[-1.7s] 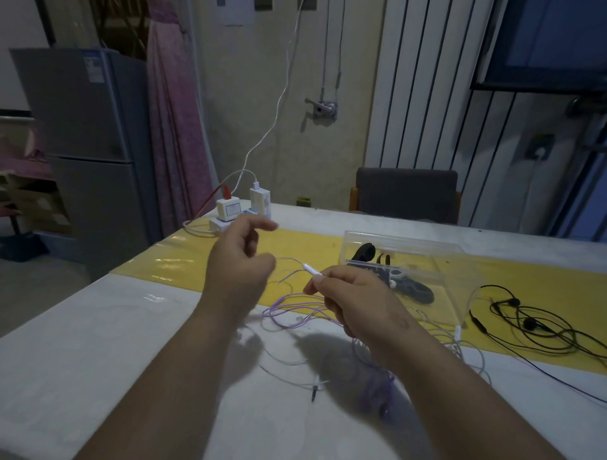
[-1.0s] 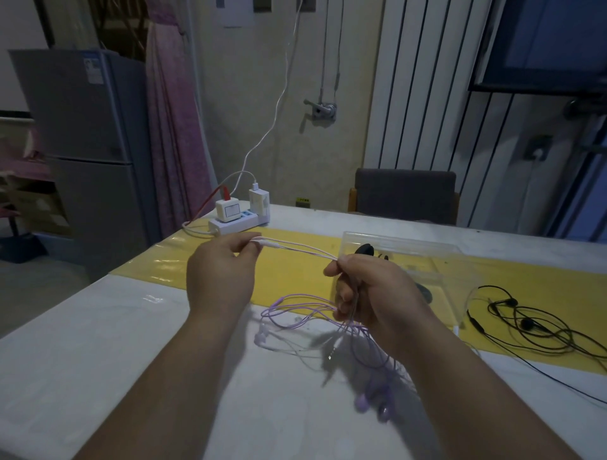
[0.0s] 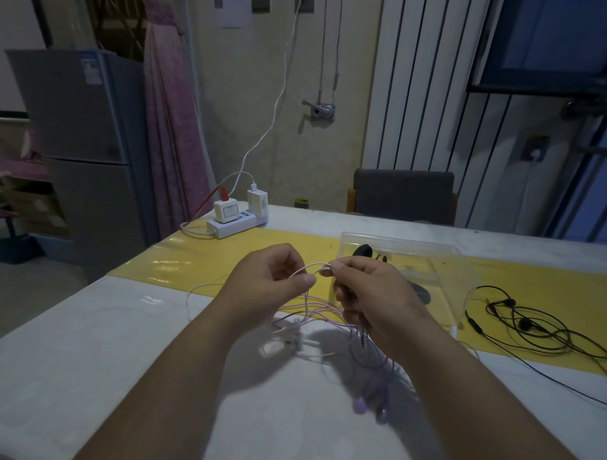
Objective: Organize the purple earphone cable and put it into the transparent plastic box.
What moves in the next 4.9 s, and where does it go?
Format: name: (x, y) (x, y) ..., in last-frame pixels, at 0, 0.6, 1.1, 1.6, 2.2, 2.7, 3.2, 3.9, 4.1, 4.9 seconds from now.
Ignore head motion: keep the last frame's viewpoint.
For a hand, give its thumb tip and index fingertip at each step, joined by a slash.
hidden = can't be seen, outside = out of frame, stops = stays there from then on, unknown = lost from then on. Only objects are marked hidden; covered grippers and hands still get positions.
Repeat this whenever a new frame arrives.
white wired earphones: (311, 270) (302, 257) (292, 261) (308, 270) (301, 261) (321, 265) (330, 254) (330, 267) (325, 267) (320, 292)
left hand: (314, 279)/(301, 281) (269, 248)/(258, 250) (235, 235)/(235, 228) (299, 300)/(313, 258) (288, 255)/(288, 261) (308, 280)/(285, 294) (286, 265)/(293, 284) (292, 277)/(299, 278) (290, 279)/(301, 280) (299, 270)/(308, 266)
right hand: (332, 264)/(320, 275) (340, 266)/(330, 275) (338, 273)/(330, 283) (334, 260)/(329, 280) (328, 259)/(327, 287) (369, 232)/(367, 266) (413, 223)/(402, 254) (403, 231)/(388, 246) (402, 231)/(387, 246) (342, 252)/(329, 278)

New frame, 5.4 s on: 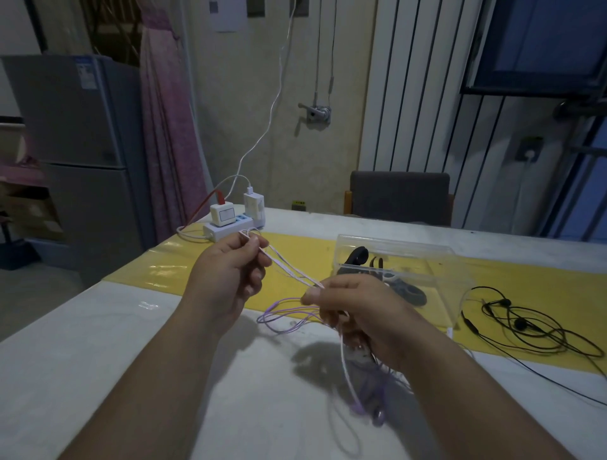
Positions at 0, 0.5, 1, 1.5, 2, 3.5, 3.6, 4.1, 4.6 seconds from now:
white wired earphones: (305, 280) (287, 282) (287, 274) (286, 290) (284, 292) (286, 284) (286, 285) (308, 309) (308, 315)
left hand: (257, 239)/(265, 245) (220, 236)/(227, 237) (212, 216)/(250, 209) (225, 223)/(251, 224) (209, 224)/(227, 235) (210, 232)/(229, 243) (202, 230)/(226, 244) (283, 244)/(275, 279) (302, 260)/(285, 301)
right hand: (306, 292)/(308, 312) (309, 315)/(306, 326) (306, 312)/(313, 331) (303, 293)/(321, 331) (304, 310)/(315, 332) (321, 273)/(321, 295) (315, 278)/(322, 301) (328, 266)/(329, 261) (308, 277)/(313, 278)

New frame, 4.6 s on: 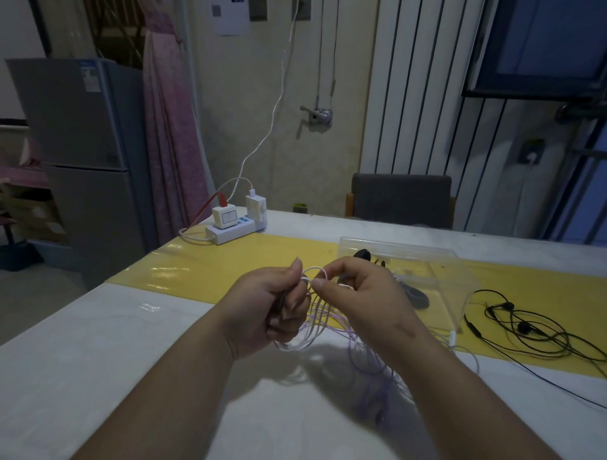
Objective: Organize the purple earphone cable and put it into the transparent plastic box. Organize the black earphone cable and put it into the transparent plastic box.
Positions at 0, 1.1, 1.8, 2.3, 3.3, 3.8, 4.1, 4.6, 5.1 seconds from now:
white wired earphones: (311, 318) (321, 270) (319, 303) (303, 331) (312, 333) (313, 340) (318, 340) stops
left hand: (306, 263)/(289, 303) (292, 255)/(299, 249) (297, 287)/(301, 289) (298, 311)/(300, 313) (309, 303)/(314, 299) (306, 309)/(312, 302) (267, 306)/(301, 290) (298, 283)/(329, 273) (426, 295)/(443, 288)
right hand: (311, 279)/(316, 281) (349, 272)/(362, 279) (337, 313)/(345, 311) (313, 346)/(321, 350) (299, 341)/(327, 347) (327, 338)/(326, 340) (331, 322)/(322, 328) (364, 282)/(355, 290) (482, 296)/(475, 298)

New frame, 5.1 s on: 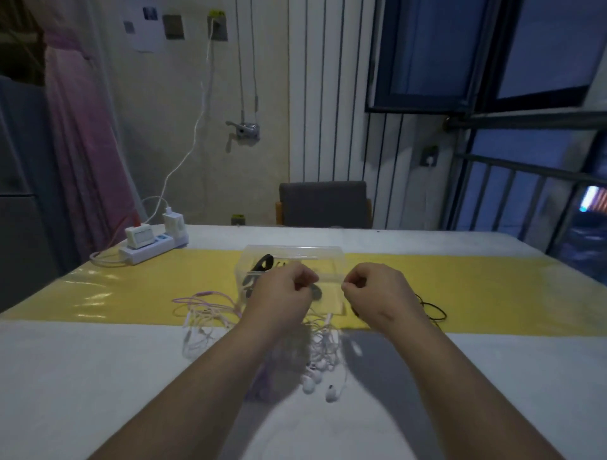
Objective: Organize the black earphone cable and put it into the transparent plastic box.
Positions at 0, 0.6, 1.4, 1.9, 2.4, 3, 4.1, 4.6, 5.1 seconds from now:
black wired earphones: (432, 309) (376, 310) (339, 252) (278, 305) (227, 298) (194, 344) (191, 318) (171, 337) (175, 341)
left hand: (306, 287)/(319, 280) (365, 315)/(370, 303) (283, 270)/(298, 238) (231, 262)/(242, 263) (174, 274)/(185, 272) (147, 323)/(158, 314) (87, 294)/(96, 283) (78, 281)/(90, 270) (98, 276)/(104, 280)
right hand: (346, 283)/(344, 285) (390, 336)/(388, 307) (333, 239)/(338, 239) (256, 295)/(252, 293) (198, 283)/(195, 279) (165, 339)/(171, 330) (199, 285)/(187, 276) (179, 309)/(170, 301) (140, 340)/(143, 346)

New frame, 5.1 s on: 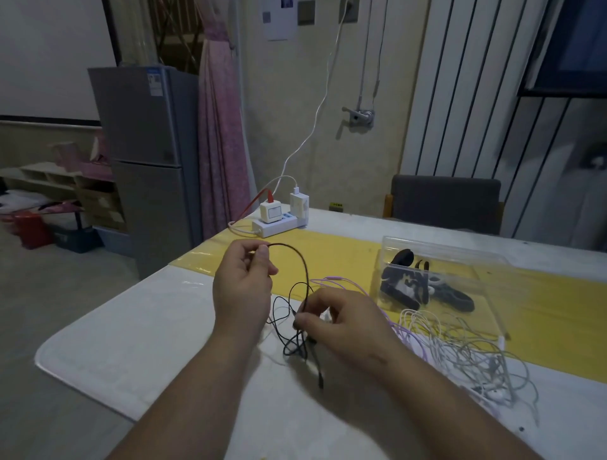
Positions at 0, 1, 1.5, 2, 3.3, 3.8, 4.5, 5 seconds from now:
black wired earphones: (294, 318) (365, 306) (341, 285) (337, 296) (332, 327) (315, 318) (322, 315) (317, 308)
left hand: (263, 243)/(269, 247) (222, 240)/(226, 261) (248, 246)/(251, 260) (274, 270)/(287, 252) (319, 281)/(318, 276) (279, 254)/(279, 255) (304, 271)/(300, 268) (249, 277)/(261, 277)
right hand: (298, 314)/(302, 321) (414, 226)/(364, 274) (402, 230)/(360, 262) (394, 231)/(348, 269) (348, 261)/(341, 289) (316, 344)/(327, 322) (322, 326)/(345, 307) (360, 260)/(368, 284)

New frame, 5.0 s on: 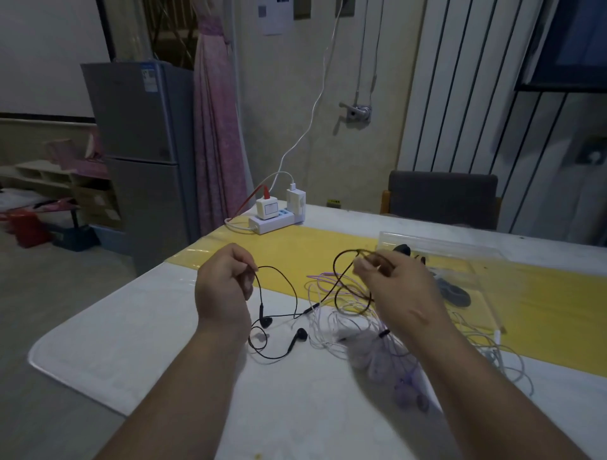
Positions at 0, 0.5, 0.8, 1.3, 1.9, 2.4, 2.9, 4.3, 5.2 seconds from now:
black wired earphones: (313, 304) (338, 280) (345, 270) (334, 261) (356, 263) (339, 270) (327, 274) (327, 275) (327, 260)
left hand: (244, 273)/(256, 272) (292, 274)/(291, 280) (305, 300)/(301, 302) (270, 271)/(274, 271) (315, 243)/(313, 244) (312, 239)/(307, 238) (305, 228)/(300, 227) (227, 227)/(231, 229) (247, 221)/(249, 223)
right hand: (356, 255)/(363, 279) (363, 238)/(359, 250) (361, 238)/(357, 244) (365, 237)/(358, 245) (383, 233)/(378, 248) (353, 257)/(354, 264) (329, 272)/(332, 275) (360, 309)/(353, 294) (359, 245)/(341, 254)

